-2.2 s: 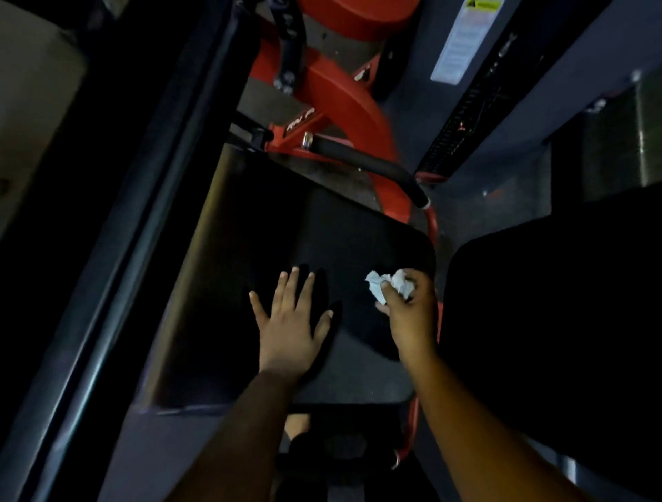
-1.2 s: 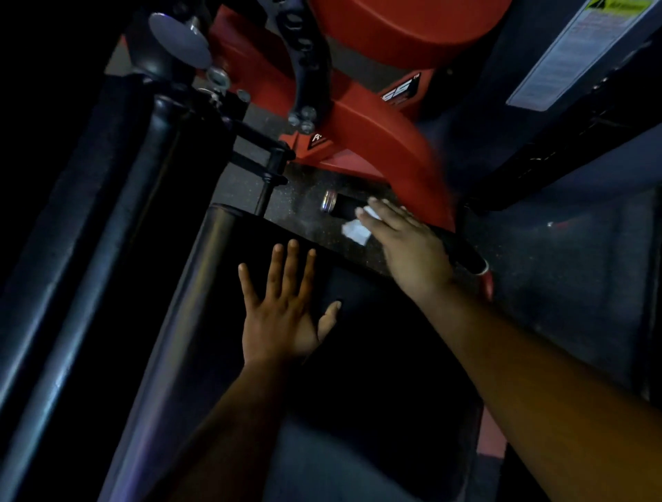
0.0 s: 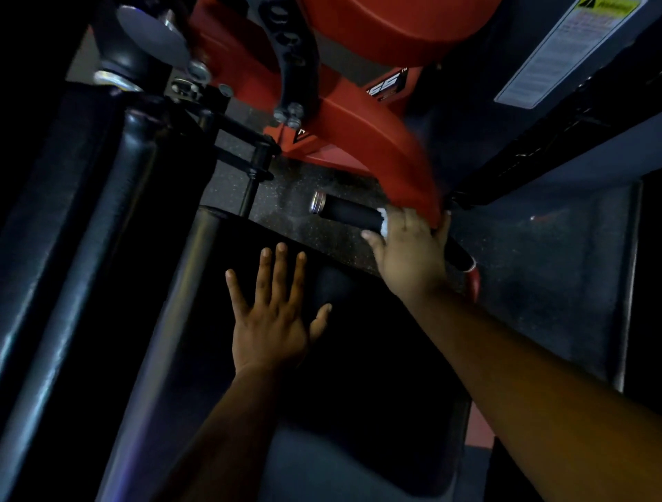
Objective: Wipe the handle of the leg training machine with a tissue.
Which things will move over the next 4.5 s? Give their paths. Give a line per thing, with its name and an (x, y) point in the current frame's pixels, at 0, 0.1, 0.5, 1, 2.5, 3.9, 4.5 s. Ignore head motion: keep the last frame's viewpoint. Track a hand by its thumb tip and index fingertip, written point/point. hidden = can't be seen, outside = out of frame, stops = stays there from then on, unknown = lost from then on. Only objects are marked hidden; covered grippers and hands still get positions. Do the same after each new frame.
white tissue: (385, 221) (341, 208) (370, 216) (341, 203) (424, 239) hidden hidden
right hand: (366, 234)/(388, 212) (331, 220)/(349, 189) (328, 235)/(368, 215) (322, 243)/(336, 196) (399, 233)/(424, 233) (458, 234)/(449, 239) (474, 248)/(461, 257)

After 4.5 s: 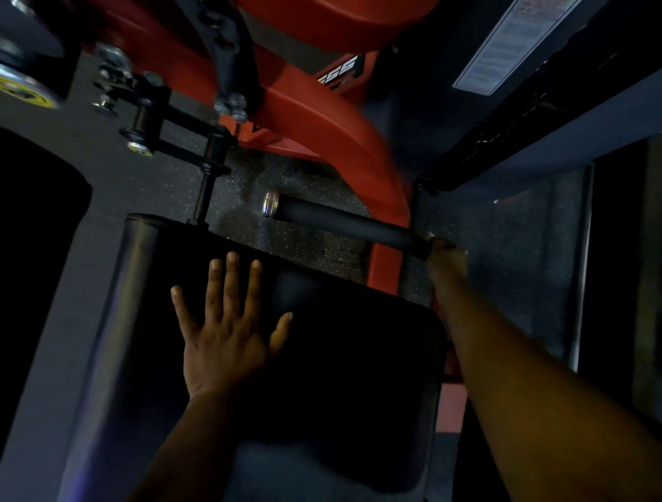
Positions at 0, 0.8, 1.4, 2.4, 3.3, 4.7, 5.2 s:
right hand: (438, 241)/(427, 249) (402, 212)/(394, 227) (402, 256)/(404, 268) (296, 213)/(294, 177) (273, 225)/(285, 196) (292, 234)/(309, 199) (317, 243)/(347, 202)

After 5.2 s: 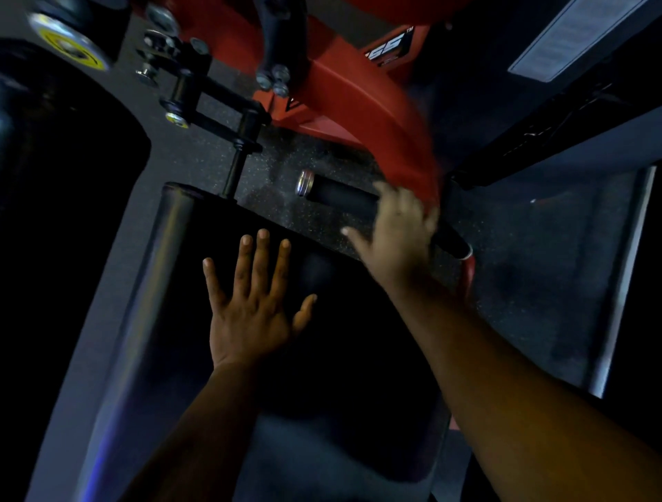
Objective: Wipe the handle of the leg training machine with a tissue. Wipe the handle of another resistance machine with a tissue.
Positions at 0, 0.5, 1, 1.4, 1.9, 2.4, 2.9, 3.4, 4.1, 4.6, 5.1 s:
white tissue: hidden hidden hidden hidden hidden (457, 230) (408, 278) outside hidden hidden hidden
left hand: (308, 295)/(277, 242) (309, 296)/(277, 242) (308, 296)/(276, 241) (308, 297)/(276, 241) (309, 295)/(276, 240) (308, 297)/(276, 242) (312, 299)/(278, 245) outside unknown
right hand: (347, 228)/(381, 189) (395, 236)/(427, 212) (428, 251)/(452, 232) (381, 232)/(406, 191) (378, 228)/(403, 205) (450, 252)/(464, 232) (405, 289)/(414, 269) outside unknown

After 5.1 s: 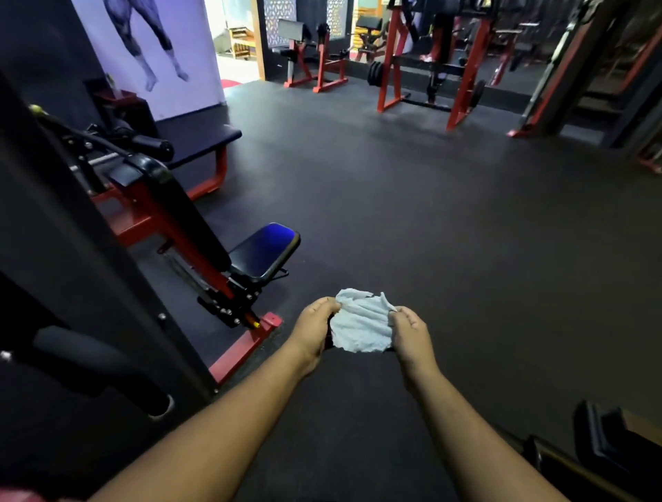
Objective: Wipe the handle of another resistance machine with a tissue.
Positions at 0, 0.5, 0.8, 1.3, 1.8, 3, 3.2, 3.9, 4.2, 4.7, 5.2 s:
white tissue: (362, 322) (324, 298) (321, 292) (279, 300) (236, 326) (199, 413) (173, 410) (188, 396) (186, 400) (156, 446) (112, 461)
left hand: (341, 311)/(348, 309) (304, 288)/(307, 291) (297, 296)/(304, 294) (220, 328)/(240, 310) (165, 340)/(181, 347) (183, 355)/(188, 310) (135, 363)/(124, 325) (157, 385)/(108, 350) (184, 415)/(182, 398) (66, 458)/(114, 415) (82, 459)/(88, 451)
right hand: (391, 318)/(384, 322) (346, 289)/(345, 289) (343, 282)/(339, 285) (322, 280)/(327, 280) (297, 296)/(286, 307) (188, 407)/(166, 367) (211, 442)/(194, 434) (200, 366)/(186, 365) (202, 388)/(189, 375) (197, 392)/(164, 431) (128, 406)/(111, 393)

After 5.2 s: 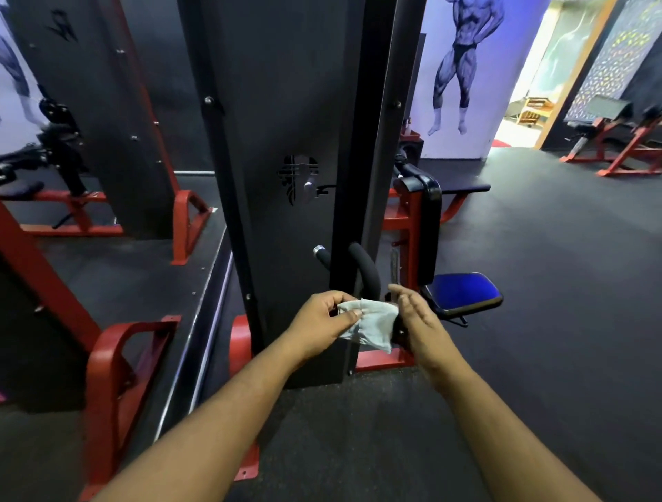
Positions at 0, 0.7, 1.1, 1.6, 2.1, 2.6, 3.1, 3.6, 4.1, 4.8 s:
white tissue: (369, 323) (364, 243) (364, 246) (361, 252) (361, 249) (368, 263) (368, 276) (370, 293) (362, 302) (363, 300)
left hand: (358, 312)/(361, 310) (339, 265)/(326, 254) (337, 282)/(348, 272) (333, 284)/(335, 276) (337, 280)/(342, 272) (337, 281)/(352, 267) (335, 280)/(356, 263) (335, 277)/(356, 263) (336, 279)/(354, 265) (339, 284)/(355, 265)
right hand: (398, 300)/(387, 290) (369, 255)/(368, 237) (346, 268)/(365, 252) (353, 251)/(367, 257) (351, 248)/(366, 258) (353, 259)/(373, 262) (354, 265)/(376, 269) (362, 282)/(378, 293) (354, 289)/(368, 308) (357, 295)/(371, 297)

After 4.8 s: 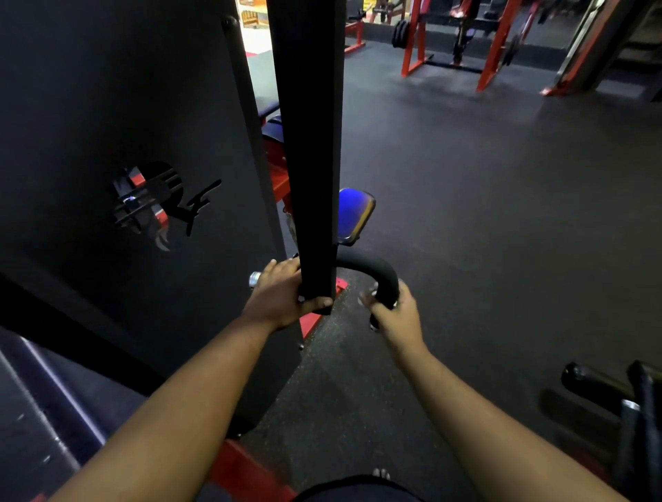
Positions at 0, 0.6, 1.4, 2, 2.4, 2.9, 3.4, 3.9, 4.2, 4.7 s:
white tissue: (370, 297) (370, 295) (381, 319) (373, 348) (402, 252) (380, 284) (373, 299) (406, 267) (355, 249) (339, 244)
right hand: (362, 298)/(374, 288) (364, 297)/(373, 285) (367, 324)/(381, 294) (371, 346)/(372, 317) (413, 252)/(415, 237) (364, 287)/(371, 269) (356, 316)/(367, 305) (409, 269)/(401, 268) (368, 260)/(363, 238) (354, 268)/(342, 238)

